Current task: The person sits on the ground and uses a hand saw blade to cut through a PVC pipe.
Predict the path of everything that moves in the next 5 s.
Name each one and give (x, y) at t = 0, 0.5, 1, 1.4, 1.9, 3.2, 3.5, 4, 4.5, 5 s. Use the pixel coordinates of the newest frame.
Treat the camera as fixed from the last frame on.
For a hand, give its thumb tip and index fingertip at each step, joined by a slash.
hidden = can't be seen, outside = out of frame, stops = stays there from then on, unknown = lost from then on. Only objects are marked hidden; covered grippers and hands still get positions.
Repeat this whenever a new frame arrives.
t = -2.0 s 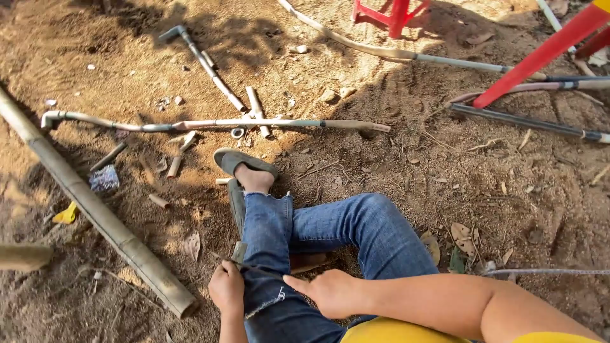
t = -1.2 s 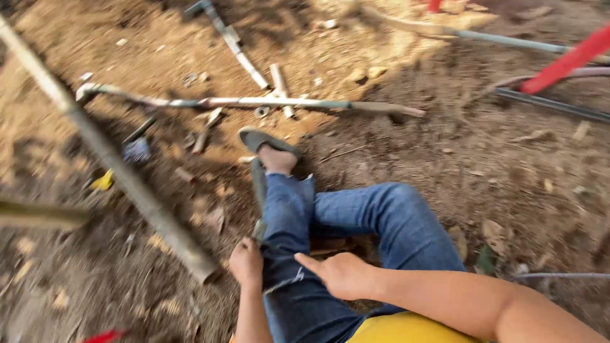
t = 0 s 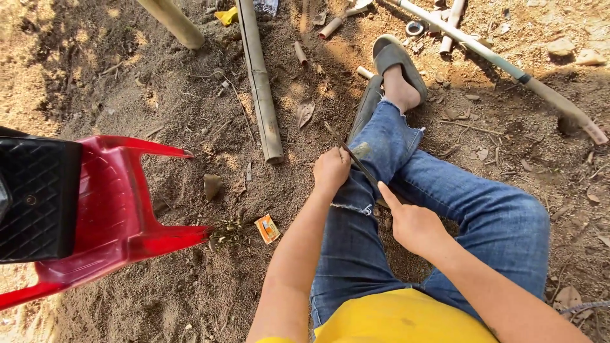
dark hand saw blade: (358, 162) (367, 169) (364, 171) (363, 170) (361, 172) (358, 170) (365, 180) (364, 179) (364, 174) (363, 171)
left hand: (343, 150)/(341, 162) (339, 149)/(341, 160) (345, 152)/(342, 168) stops
right hand: (400, 212)/(384, 182) (412, 228)/(398, 197) (404, 233)/(394, 195) (402, 230)/(393, 194) (399, 226)/(388, 193) (396, 222)/(386, 189) (406, 240)/(397, 204) (406, 236)/(396, 202) (411, 226)/(396, 198) (405, 228)/(394, 194)

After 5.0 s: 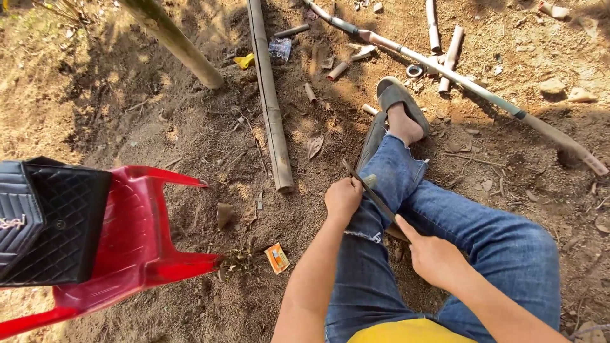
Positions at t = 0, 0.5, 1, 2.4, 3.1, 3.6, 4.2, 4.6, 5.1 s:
right hand: (415, 249)/(403, 215) (411, 246)/(400, 212) (413, 235)/(398, 209) (412, 241)/(400, 208) (420, 255)/(408, 218) (423, 260)/(413, 222) (421, 258)/(410, 221) (426, 259)/(415, 221) (429, 254)/(412, 223)

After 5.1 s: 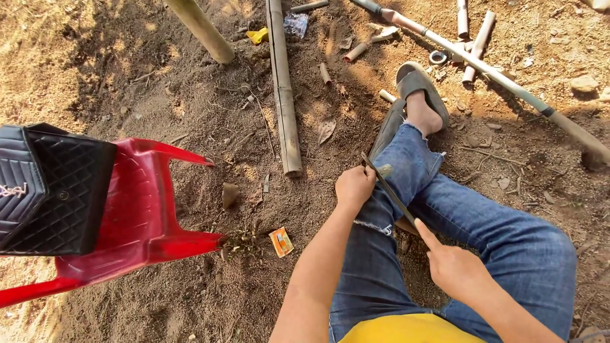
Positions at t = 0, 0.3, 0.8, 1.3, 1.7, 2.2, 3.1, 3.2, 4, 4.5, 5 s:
dark hand saw blade: (389, 189) (379, 176) (383, 181) (382, 178) (380, 175) (380, 174) (380, 173) (384, 180) (382, 175) (380, 172) (378, 171)
right hand: (437, 252)/(421, 220) (422, 230)/(407, 201) (423, 241)/(413, 206) (424, 238)/(413, 200) (421, 231)/(410, 194) (423, 226)/(408, 198) (422, 221)/(407, 194) (428, 235)/(414, 204) (424, 232)/(414, 197) (423, 222)/(408, 194) (420, 229)/(409, 193)

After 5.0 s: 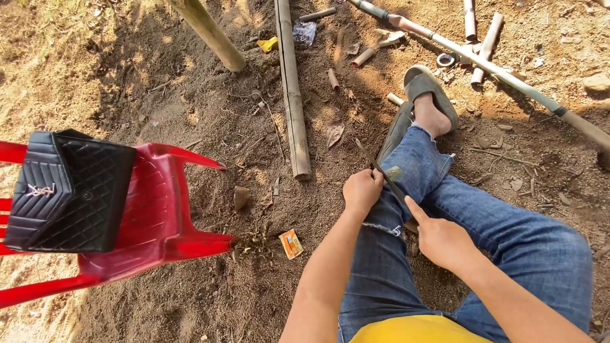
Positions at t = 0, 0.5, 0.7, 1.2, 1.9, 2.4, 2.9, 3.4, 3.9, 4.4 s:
dark hand saw blade: (383, 174) (385, 177) (392, 191) (391, 189) (386, 184) stops
right hand: (425, 233)/(414, 196) (427, 238)/(416, 201) (433, 254)/(423, 217) (434, 254)/(424, 216) (428, 243)/(417, 207) (422, 241)/(413, 208) (424, 244)/(412, 207) stops

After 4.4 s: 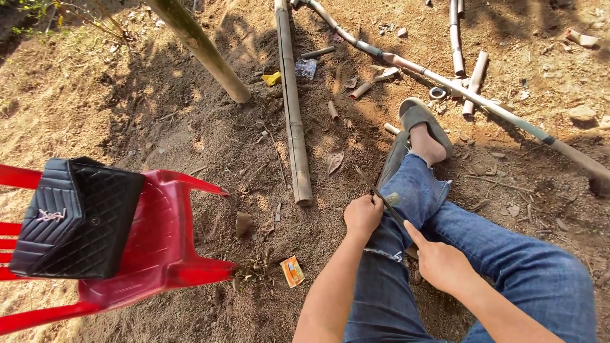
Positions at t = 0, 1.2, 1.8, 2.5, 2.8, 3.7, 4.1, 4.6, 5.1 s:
dark hand saw blade: (382, 200) (390, 214) (389, 212) (384, 204) (394, 217) (396, 218) (389, 207) stops
right hand: (424, 257)/(412, 221) (436, 278)/(424, 240) (433, 276)/(422, 239) (425, 267)/(410, 231) (438, 284)/(429, 245) (431, 271)/(432, 252) (418, 254)/(420, 236) stops

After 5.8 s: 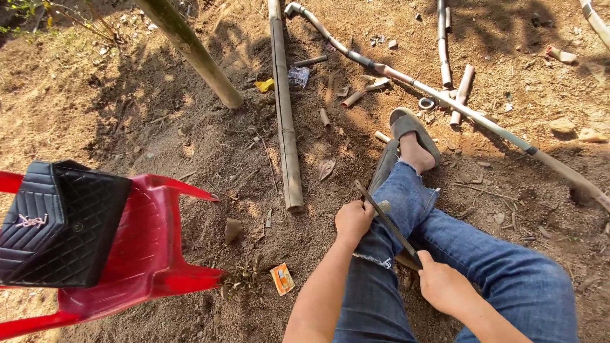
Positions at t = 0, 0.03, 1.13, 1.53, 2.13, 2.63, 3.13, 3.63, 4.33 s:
dark hand saw blade: (388, 223) (387, 222) (382, 213) (388, 221) (383, 214) (386, 216) (389, 218) (390, 219) (382, 208)
right hand: (421, 270)/(422, 259) (422, 270)/(423, 259) (414, 258)/(417, 249) (424, 271)/(426, 259) (415, 262)/(418, 251) (420, 264)/(423, 256) (423, 266)/(425, 258) (425, 268)/(427, 258) (414, 254)/(417, 244)

